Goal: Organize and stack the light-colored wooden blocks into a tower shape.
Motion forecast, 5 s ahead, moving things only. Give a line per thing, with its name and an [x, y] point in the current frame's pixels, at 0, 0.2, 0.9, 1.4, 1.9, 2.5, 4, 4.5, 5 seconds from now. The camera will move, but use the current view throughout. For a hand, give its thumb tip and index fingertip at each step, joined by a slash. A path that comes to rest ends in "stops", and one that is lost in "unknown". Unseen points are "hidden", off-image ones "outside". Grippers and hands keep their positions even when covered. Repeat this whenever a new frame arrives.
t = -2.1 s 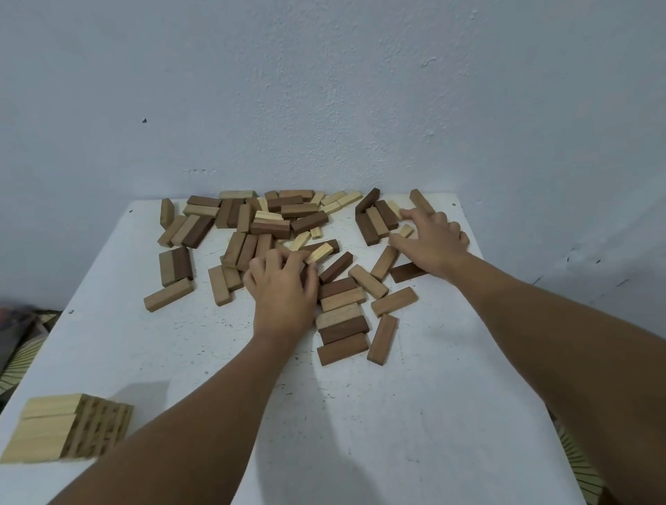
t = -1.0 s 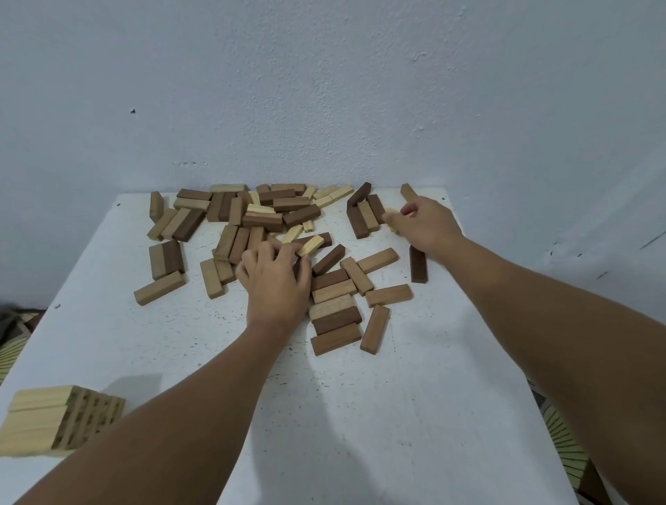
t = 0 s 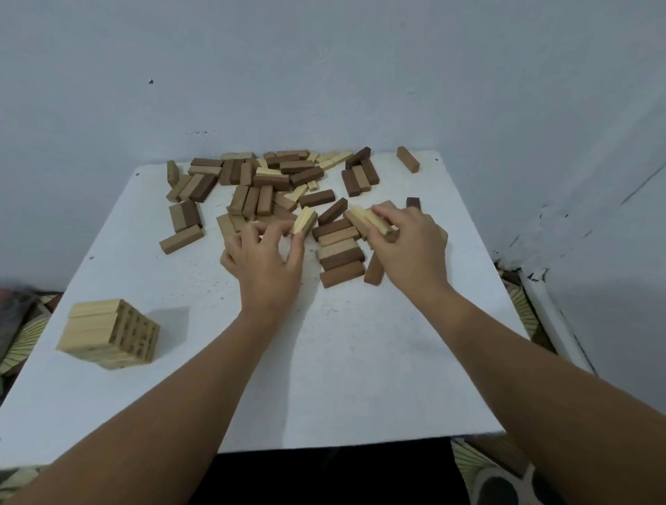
light wooden block: [305, 221] [287, 285] [294, 321] [291, 320] [291, 318] [292, 324] [293, 329] stops
light wooden block: [360, 218] [334, 278] [305, 334] [305, 334] [305, 334] [301, 329] [304, 329] stops
light wooden block: [379, 222] [355, 278] [319, 355] [333, 344] [353, 318] [315, 327] stops
left hand: [298, 233]/[292, 225] [284, 295]/[277, 287] [285, 326]/[291, 311] [287, 326]/[288, 312] [285, 323]/[289, 312] [303, 336]/[292, 305] [270, 316]/[271, 280] [277, 316]/[279, 285] [283, 316]/[283, 287]
right hand: [371, 221]/[373, 203] [344, 279]/[345, 259] [331, 318]/[324, 312] [316, 344]/[317, 337] [348, 311]/[353, 303] [329, 325]/[328, 290] [345, 302]/[348, 265] [331, 303]/[342, 266] [327, 302]/[340, 267]

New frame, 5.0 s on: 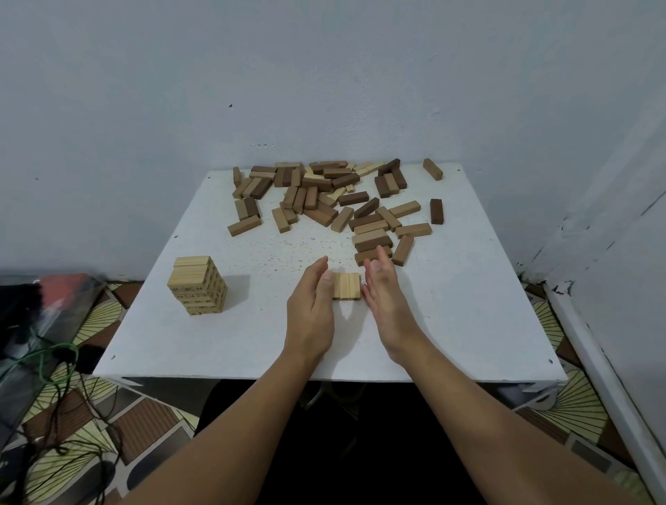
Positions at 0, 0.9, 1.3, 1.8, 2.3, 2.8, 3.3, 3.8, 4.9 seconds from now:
light wooden block: [337, 286] [335, 286] [327, 260] [179, 246] [176, 268] stops
light wooden block: [346, 286] [344, 286] [337, 261] [193, 247] [187, 266] stops
light wooden block: [355, 286] [354, 285] [348, 261] [207, 246] [200, 265] stops
left hand: [329, 272]/[327, 258] [346, 298]/[340, 269] [334, 275]/[336, 240] [191, 265]/[193, 224] [181, 283]/[186, 248] [172, 293]/[181, 250] [174, 290]/[182, 256] stops
right hand: [364, 260]/[373, 245] [349, 297]/[349, 266] [340, 278]/[340, 242] [193, 265]/[200, 228] [188, 281]/[193, 249] [184, 291]/[198, 248] [192, 288]/[196, 252] [180, 288]/[193, 246] [183, 284]/[192, 251]

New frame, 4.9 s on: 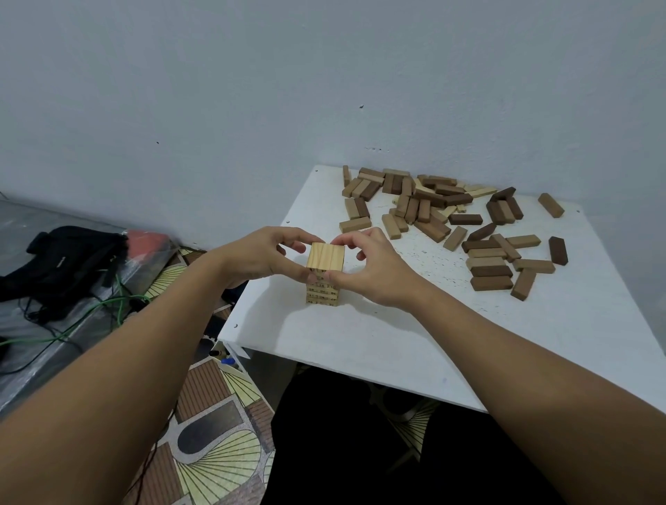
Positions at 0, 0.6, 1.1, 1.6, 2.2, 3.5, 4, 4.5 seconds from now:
pair of light wooden blocks: hidden hidden hidden hidden hidden [464, 209] [479, 208] [489, 257]
left hand: [314, 279]/[325, 245] [326, 188]/[308, 182] [459, 249]/[438, 217] [460, 219]/[453, 209] [457, 217]/[448, 209] [451, 221]/[443, 219] [445, 218]/[443, 216] [440, 233]/[435, 228]
right hand: [323, 273]/[330, 242] [397, 239]/[390, 233] [490, 260]/[489, 247] [487, 218]/[479, 211] [479, 203]/[476, 209] [463, 209]/[472, 207] [474, 212]/[485, 203] [485, 260]/[495, 253]

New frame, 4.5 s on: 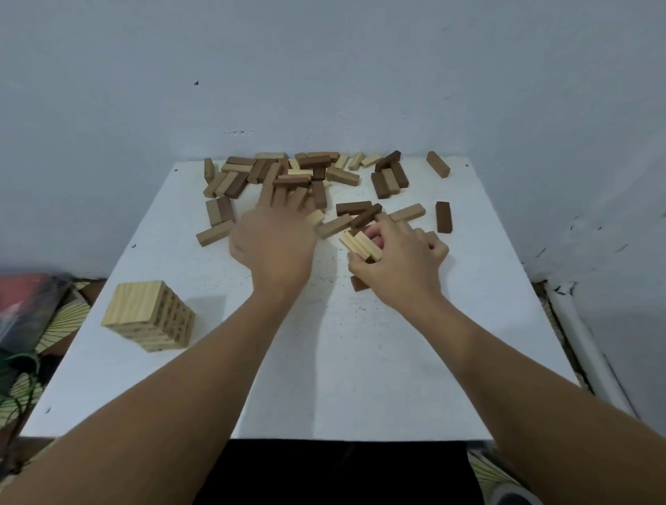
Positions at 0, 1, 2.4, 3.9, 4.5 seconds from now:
light wooden block: [313, 219] [329, 318] [325, 326] [325, 317] [322, 321]
pair of light wooden blocks: [360, 246] [344, 325] [343, 331] [325, 332] [324, 337]
left hand: [305, 228]/[301, 222] [331, 344]/[341, 320] [343, 346]/[320, 314] [290, 325]/[292, 296] [283, 331]/[303, 310]
right hand: [354, 252]/[367, 239] [357, 326]/[347, 309] [367, 323]/[361, 316] [353, 299]/[357, 270] [353, 308]/[357, 271]

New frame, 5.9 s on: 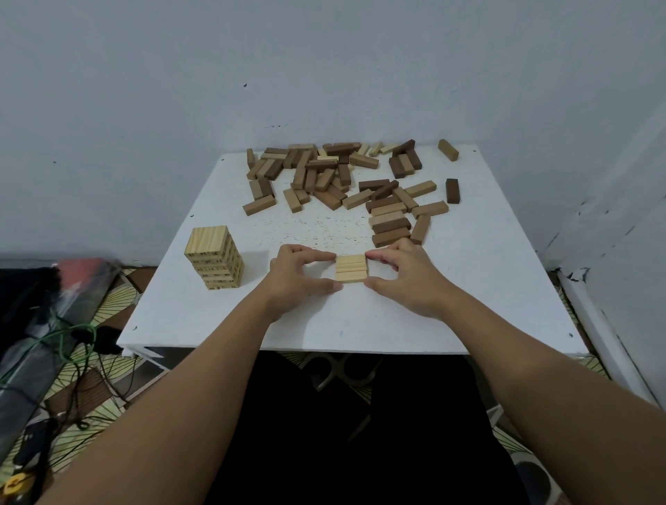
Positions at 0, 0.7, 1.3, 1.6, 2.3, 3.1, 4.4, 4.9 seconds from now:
light wooden block: [351, 259] [351, 259] [351, 262] [333, 218] [200, 221] [200, 226] stops
pair of light wooden blocks: [352, 273] [352, 273] [352, 275] [334, 233] [199, 234] [200, 239] stops
left hand: [345, 282]/[336, 255] [346, 283]/[338, 255] [349, 284]/[344, 257] [323, 244]/[323, 211] [187, 246]/[192, 215] [189, 256]/[195, 218] [192, 257]/[198, 222] [147, 199]/[169, 203]
right hand: [365, 276]/[367, 247] [365, 276]/[367, 245] [363, 284]/[362, 254] [348, 247]/[347, 213] [216, 247]/[220, 218] [214, 250]/[221, 221] [208, 253]/[214, 218] [224, 204]/[235, 194]

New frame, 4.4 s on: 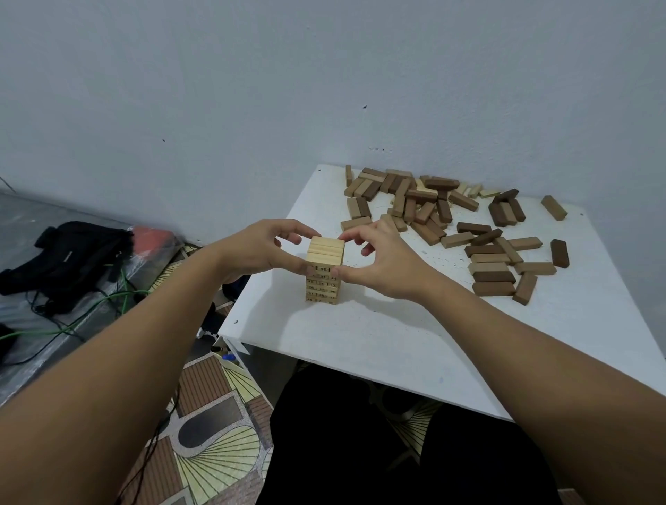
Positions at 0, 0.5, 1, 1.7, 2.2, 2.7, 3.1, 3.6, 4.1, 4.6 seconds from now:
left hand: [313, 270]/[320, 236] [297, 211]/[296, 212] [282, 213]/[317, 237] [291, 221]/[348, 244] [341, 189]/[329, 177] [450, 220]/[438, 211] [453, 212]/[440, 204] [442, 209]/[434, 206] [439, 208]/[430, 203] [434, 205]/[427, 199]
right hand: [332, 271]/[337, 237] [363, 229]/[361, 217] [357, 243]/[314, 250] [348, 245]/[311, 252] [400, 227]/[400, 216] [475, 230]/[472, 223] [466, 213]/[455, 197] [471, 204]/[459, 199] [452, 209]/[447, 204] [433, 192]/[430, 191]

